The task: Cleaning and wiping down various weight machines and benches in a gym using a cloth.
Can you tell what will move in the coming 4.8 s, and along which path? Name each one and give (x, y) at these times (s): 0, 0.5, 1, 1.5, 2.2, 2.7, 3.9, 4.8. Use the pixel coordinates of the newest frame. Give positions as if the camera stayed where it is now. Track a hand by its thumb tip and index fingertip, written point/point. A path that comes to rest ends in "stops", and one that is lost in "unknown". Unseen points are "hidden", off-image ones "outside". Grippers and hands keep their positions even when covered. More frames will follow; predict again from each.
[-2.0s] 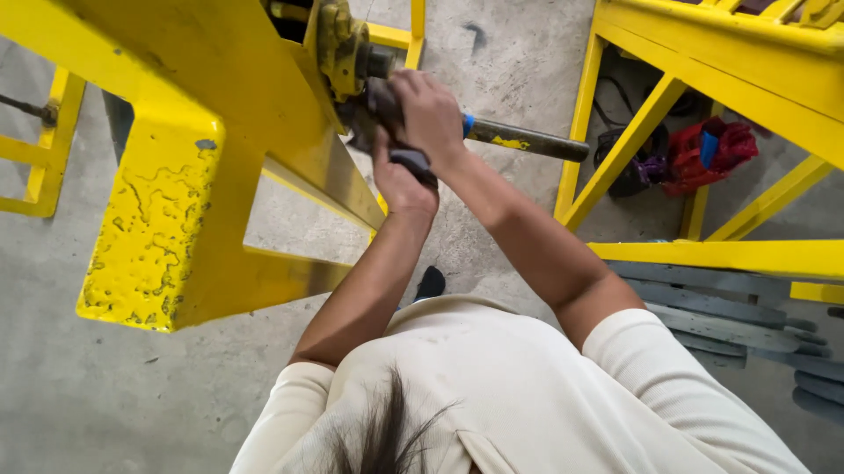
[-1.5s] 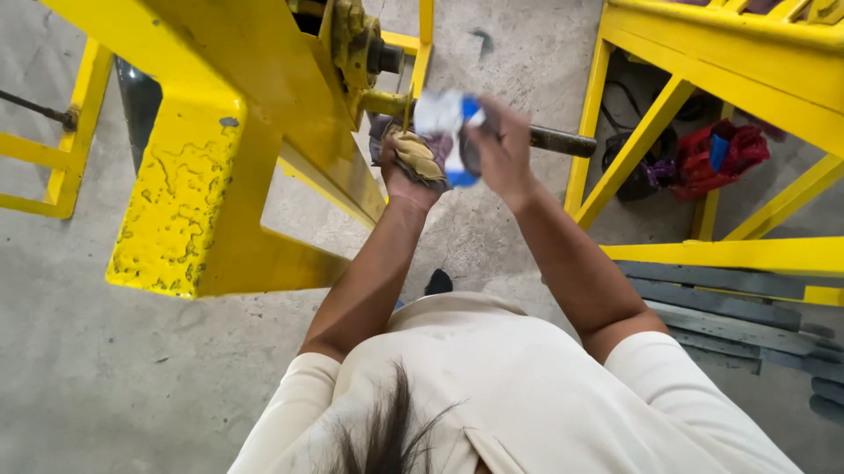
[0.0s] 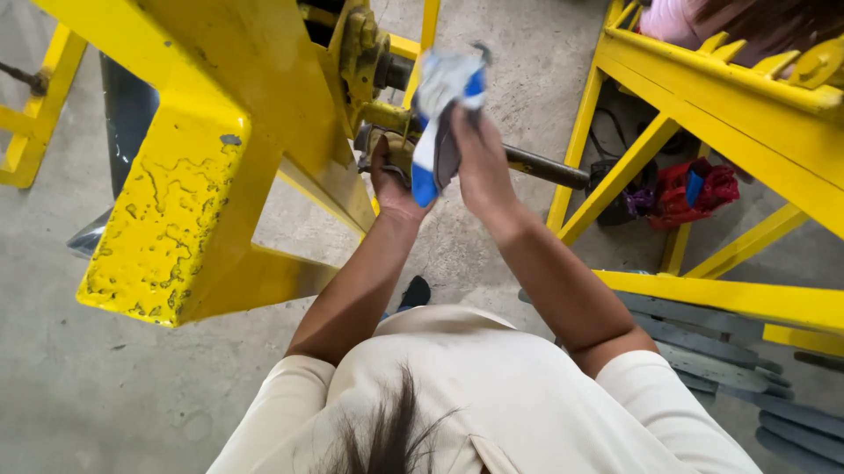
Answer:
gray cloth with a tan patch: (389, 154) (409, 192) (392, 177) (399, 174) (386, 193) (410, 246) (116, 207) outside
blue, white and gray cloth: (442, 121) (392, 95) (340, 55) (386, 89) (401, 129) (424, 253) (123, 222) (199, 131)
left hand: (380, 137)/(411, 116) (380, 162)/(414, 137) (373, 169)/(405, 156) (351, 150)/(400, 123) (366, 171)/(401, 152) (433, 258)/(453, 241) (165, 250)/(170, 194) (191, 52)/outside
right hand: (444, 126)/(429, 117) (398, 62)/(407, 46) (355, 57)/outside (410, 104)/(394, 113) (428, 174)/(401, 106) (428, 292)/(434, 247) (146, 278)/(120, 222) (183, 165)/(220, 119)

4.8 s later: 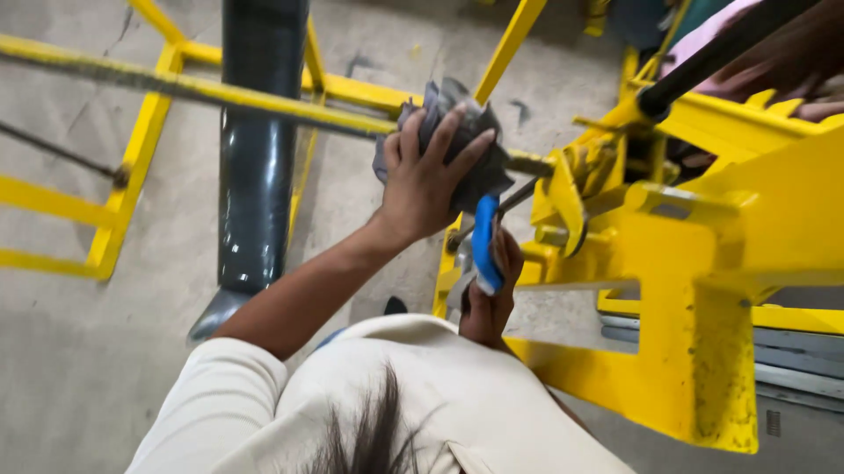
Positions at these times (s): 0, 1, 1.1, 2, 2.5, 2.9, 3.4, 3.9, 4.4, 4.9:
gray cloth with a tan patch: (446, 147) (395, 174) (377, 170) (143, 136) (105, 132) (145, 141) (324, 194) (390, 216) (262, 182) (179, 175)
blue, white and gray cloth: (483, 250) (469, 146) (467, 155) (244, 154) (211, 152) (270, 168) (425, 215) (496, 227) (373, 196) (358, 207)
left hand: (473, 189)/(489, 137) (412, 194)/(424, 156) (392, 188)/(407, 142) (197, 216)/(185, 117) (150, 191)/(155, 109) (190, 160)/(189, 128) (351, 209)/(355, 184) (415, 227)/(428, 203) (299, 193)/(300, 167) (212, 197)/(210, 152)
right hand: (475, 282)/(496, 237) (449, 187)/(472, 140) (454, 182)/(468, 138) (207, 206)/(202, 122) (196, 173)/(189, 111) (256, 182)/(261, 150) (392, 207)/(392, 185) (471, 233)/(480, 205) (341, 205)/(343, 175) (352, 222)/(347, 184)

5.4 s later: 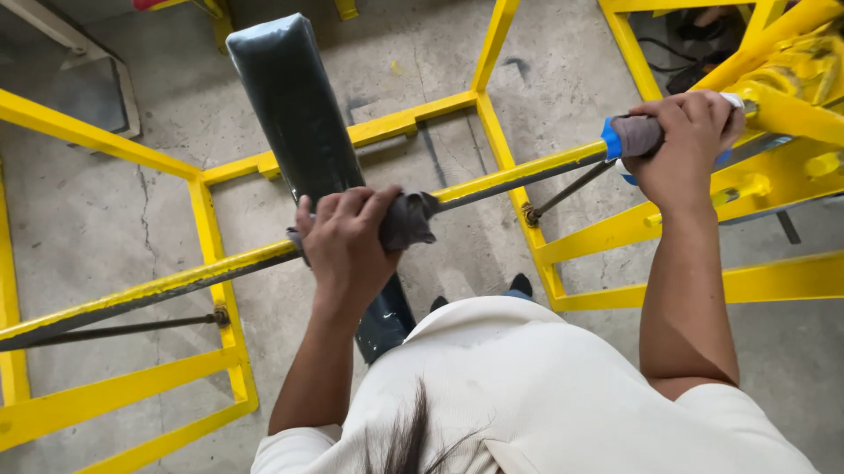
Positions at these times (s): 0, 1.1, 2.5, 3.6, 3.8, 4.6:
gray cloth with a tan patch: (369, 226) (453, 198) (476, 197) (286, 263) (248, 281) (354, 171)
blue, white and gray cloth: (659, 133) (549, 165) (586, 167) (413, 219) (372, 235) (468, 135)
left hand: (404, 234)/(395, 190) (506, 256)/(490, 163) (509, 216)/(516, 163) (325, 269)/(316, 224) (288, 284)/(269, 241) (387, 164)/(370, 142)
right hand: (634, 143)/(632, 127) (514, 202)/(508, 152) (559, 178)/(564, 152) (366, 236)/(351, 220) (329, 247)/(311, 237) (424, 148)/(418, 128)

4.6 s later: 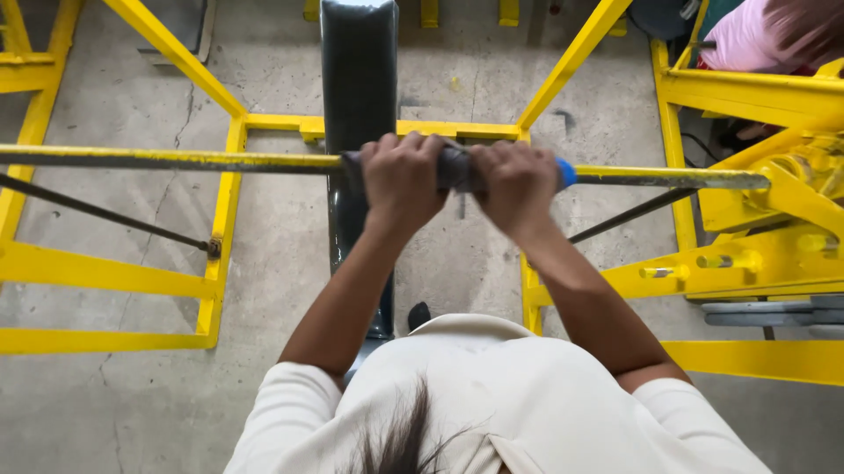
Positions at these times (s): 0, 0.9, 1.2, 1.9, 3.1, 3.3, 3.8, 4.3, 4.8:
gray cloth with a tan patch: (406, 169) (428, 48) (425, 56) (427, 62) (332, 86) (331, 90) (303, 88) (390, 129) (511, 138)
blue, white and gray cloth: (517, 172) (565, 55) (559, 60) (565, 63) (496, 93) (496, 94) (494, 94) (532, 129) (693, 145)
left hand: (437, 173)/(430, 149) (459, 43)/(453, 31) (456, 47)/(448, 38) (455, 62)/(449, 39) (355, 82)/(355, 68) (354, 86)/(353, 71) (343, 102)/(333, 74) (417, 120)/(413, 114) (529, 131)/(534, 115)
right hand: (474, 171)/(476, 151) (541, 56)/(547, 42) (536, 55)/(542, 46) (541, 61)/(545, 52) (468, 91)/(471, 74) (473, 94)/(473, 74) (465, 99)/(468, 72) (511, 134)/(513, 109) (670, 154)/(679, 134)

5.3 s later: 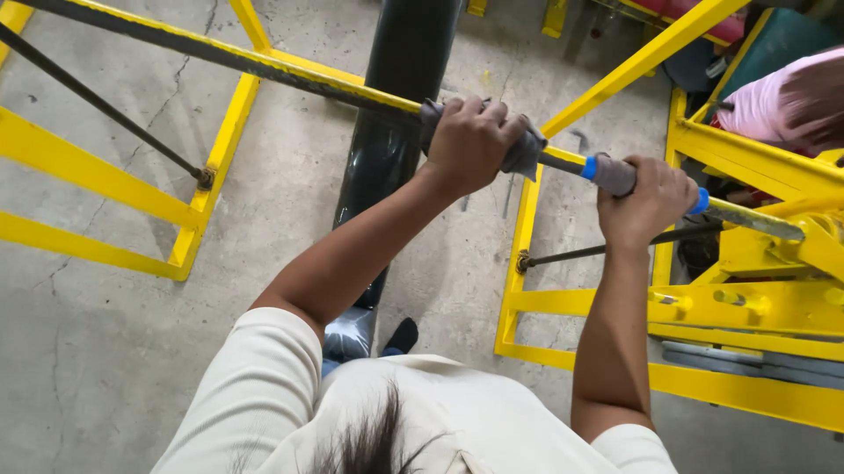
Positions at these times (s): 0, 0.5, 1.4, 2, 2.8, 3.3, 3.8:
gray cloth with a tan patch: (484, 136) (446, 130) (403, 105) (382, 94) (287, 86) (195, 98) (166, 144)
blue, white and gray cloth: (638, 183) (600, 175) (539, 141) (520, 137) (409, 124) (344, 131) (315, 179)
left hand: (505, 135)/(519, 117) (467, 136)/(475, 115) (417, 116)/(427, 86) (399, 101)/(406, 77) (304, 102)/(317, 69) (221, 98)/(217, 77) (187, 156)/(187, 128)
right hand: (611, 171)/(624, 167) (567, 169)/(580, 157) (513, 132)/(522, 124) (500, 130)/(504, 120) (382, 114)/(388, 100) (324, 124)/(320, 112) (293, 171)/(289, 153)

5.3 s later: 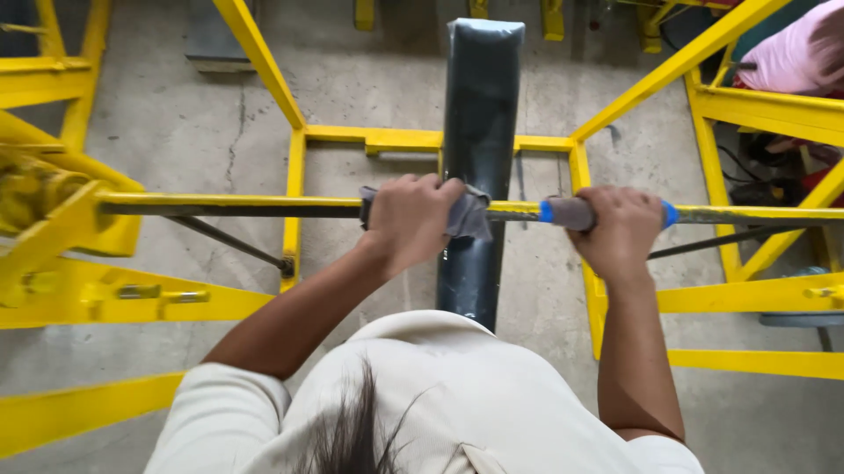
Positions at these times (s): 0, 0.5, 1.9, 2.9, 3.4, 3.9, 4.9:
gray cloth with a tan patch: (429, 211) (284, 186) (366, 159) (336, 145) (445, 160) (491, 155) (463, 150)
blue, white and gray cloth: (604, 213) (442, 187) (585, 167) (457, 149) (554, 159) (668, 156) (547, 135)
left hand: (441, 223)/(448, 194) (309, 195)/(309, 168) (394, 179)/(398, 131) (353, 140)/(352, 112) (457, 173)/(474, 137) (498, 172)/(526, 131) (479, 160)/(491, 115)
right hand: (572, 219)/(580, 199) (415, 198)/(414, 175) (552, 170)/(563, 145) (433, 165)/(428, 135) (523, 167)/(525, 141) (627, 153)/(643, 140) (510, 149)/(508, 117)

